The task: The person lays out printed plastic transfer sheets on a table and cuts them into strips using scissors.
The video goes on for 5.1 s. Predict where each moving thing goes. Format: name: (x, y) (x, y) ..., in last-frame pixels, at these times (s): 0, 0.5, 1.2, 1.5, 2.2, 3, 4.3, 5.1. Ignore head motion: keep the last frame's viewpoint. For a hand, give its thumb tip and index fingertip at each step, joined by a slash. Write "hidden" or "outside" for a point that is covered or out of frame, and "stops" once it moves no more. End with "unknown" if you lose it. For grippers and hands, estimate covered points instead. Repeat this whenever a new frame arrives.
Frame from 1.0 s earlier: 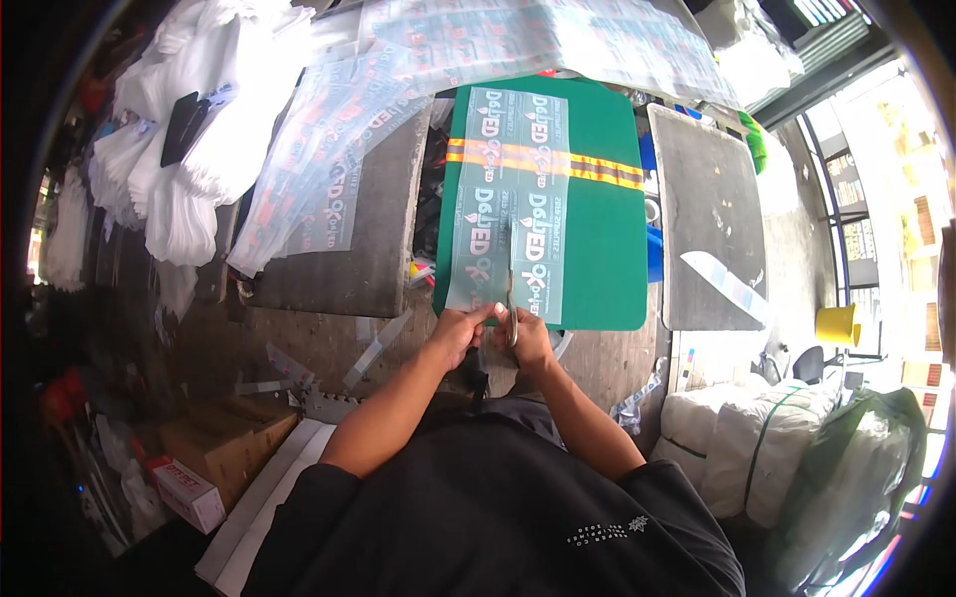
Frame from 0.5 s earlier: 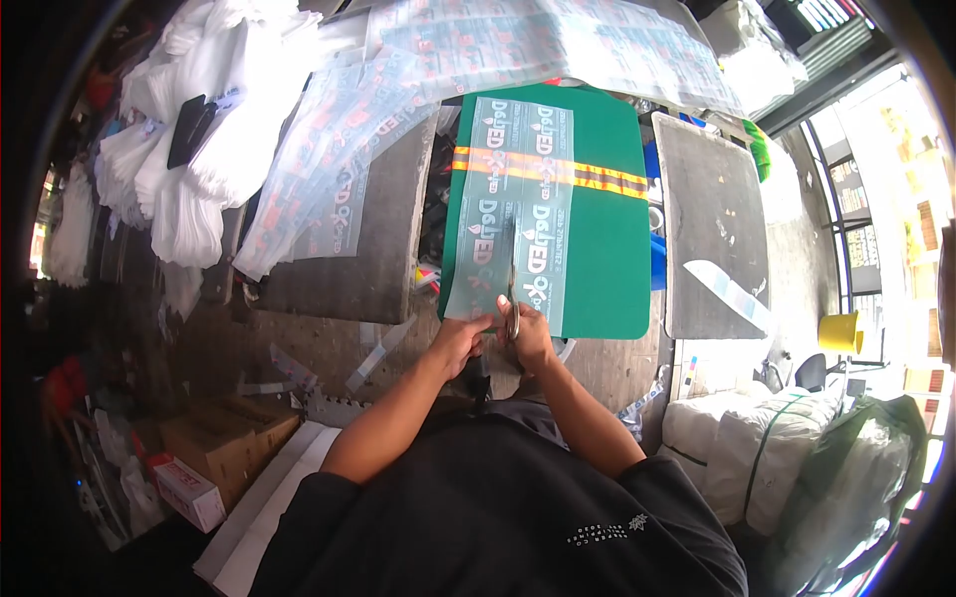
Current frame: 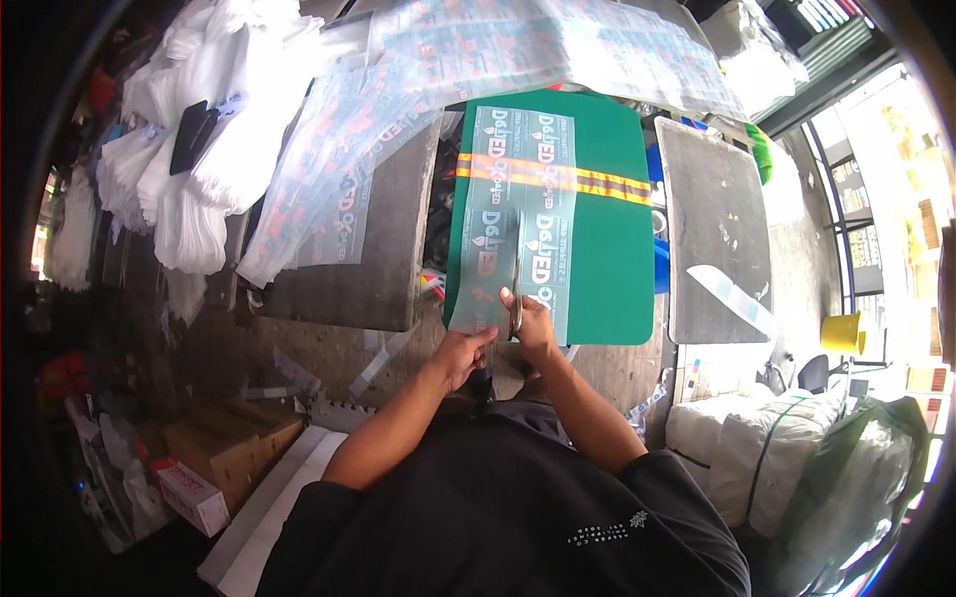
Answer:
metal scissors: (517, 281) (520, 261) (540, 236) (546, 236) (567, 225) (570, 198) (568, 170) (650, 168)
printed plastic transfer sheet: (508, 219) (515, 221) (515, 208) (535, 214) (546, 221) (543, 221) (537, 222) (573, 240)
left hand: (494, 324)/(492, 324) (488, 332)/(486, 340) (492, 337)/(493, 343) (509, 340)/(509, 344) (524, 339)/(522, 344) (530, 348)/(525, 354) (528, 349)/(526, 363) (563, 350)/(558, 355)
right hand: (504, 287)/(501, 308) (504, 269)/(504, 287) (513, 245)/(510, 263) (526, 257)/(524, 270) (547, 231)/(540, 255) (550, 203)/(549, 227) (549, 168)/(548, 193) (623, 184)/(633, 198)

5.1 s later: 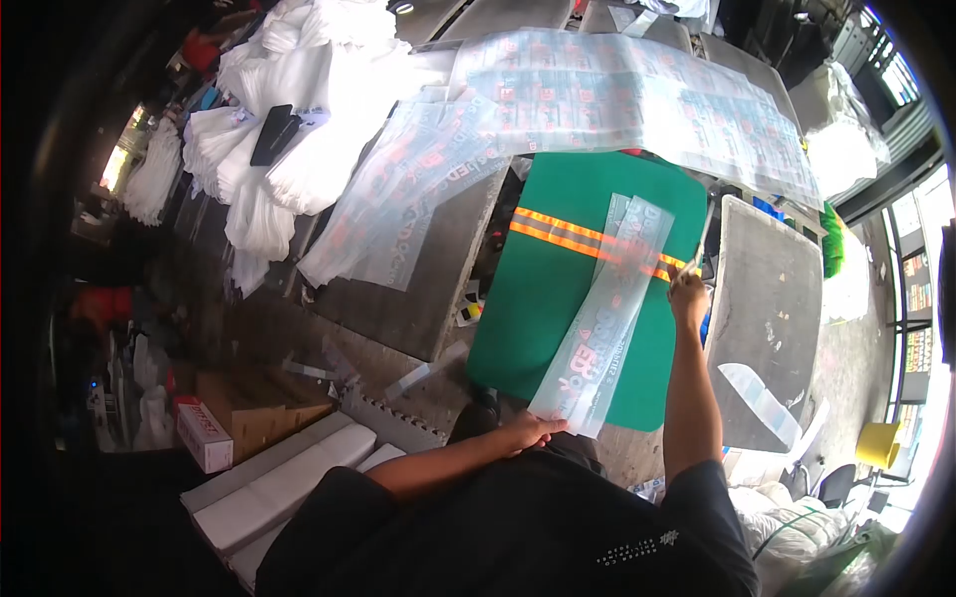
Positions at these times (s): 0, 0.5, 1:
metal scissors: (698, 257) (688, 326) (655, 335)
printed plastic transfer sheet: (605, 316) (588, 307) (471, 330)
left hand: (566, 420)/(562, 423) (524, 381)/(522, 385) (401, 373)/(411, 358)
right hand: (671, 267)/(679, 282) (663, 349)/(673, 348) (547, 350)/(517, 342)

